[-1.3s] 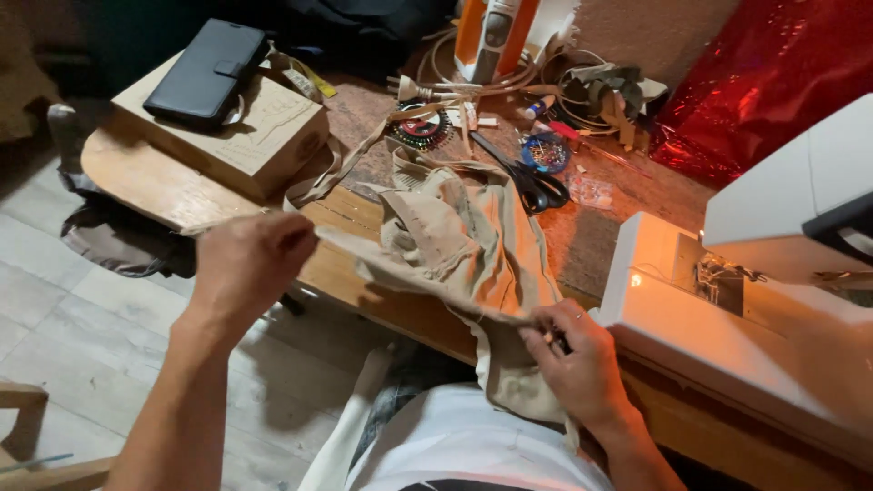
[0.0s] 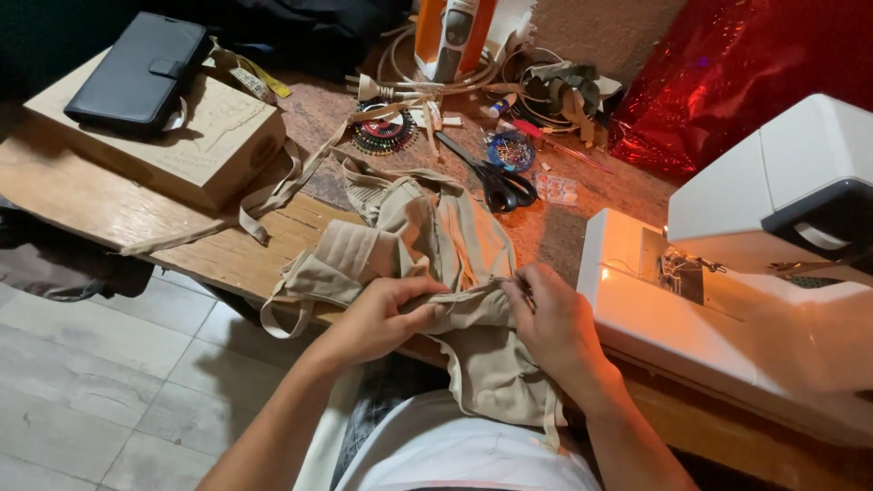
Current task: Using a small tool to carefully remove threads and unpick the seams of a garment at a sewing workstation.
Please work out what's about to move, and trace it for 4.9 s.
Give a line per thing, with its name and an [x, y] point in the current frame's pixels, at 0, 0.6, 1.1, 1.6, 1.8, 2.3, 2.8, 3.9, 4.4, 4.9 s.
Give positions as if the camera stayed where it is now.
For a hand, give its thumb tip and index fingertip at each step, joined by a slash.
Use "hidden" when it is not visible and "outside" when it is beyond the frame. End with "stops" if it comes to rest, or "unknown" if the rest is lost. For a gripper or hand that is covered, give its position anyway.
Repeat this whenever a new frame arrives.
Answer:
small dark thread snips: [525, 292] [491, 320] [519, 288] [509, 291] [507, 302] [499, 327] [517, 314] [492, 335] [486, 357] [511, 320]
left hand: [438, 312]/[454, 296] [447, 313]/[458, 301] [443, 318]/[455, 308] [447, 316]/[450, 306] [451, 317]/[458, 306] [456, 321]/[462, 309] [456, 324]/[458, 316] [454, 321]/[457, 319] [452, 316]/[455, 313] [457, 310]/[463, 312]
right hand: [507, 286]/[516, 288] [444, 319]/[448, 289] [488, 281]/[484, 289] [475, 288]/[471, 288] [468, 304]/[466, 306] [465, 314]/[463, 309] [496, 302]/[494, 299] [472, 328]/[473, 323] [455, 354]/[458, 358] [486, 307]/[481, 301]

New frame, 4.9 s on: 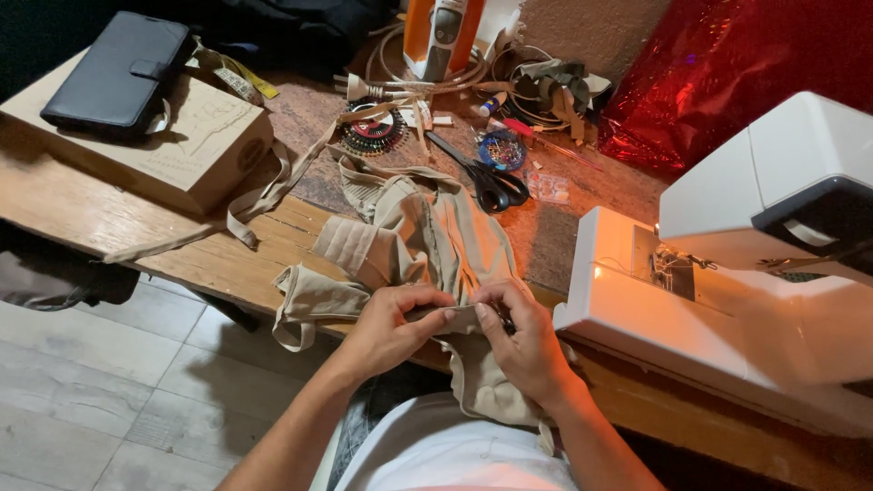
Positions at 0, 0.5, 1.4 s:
small dark thread snips: [506, 321] [501, 337] [514, 309]
right hand: [481, 308]/[475, 301] [468, 317]/[467, 306] [497, 293]/[493, 291]

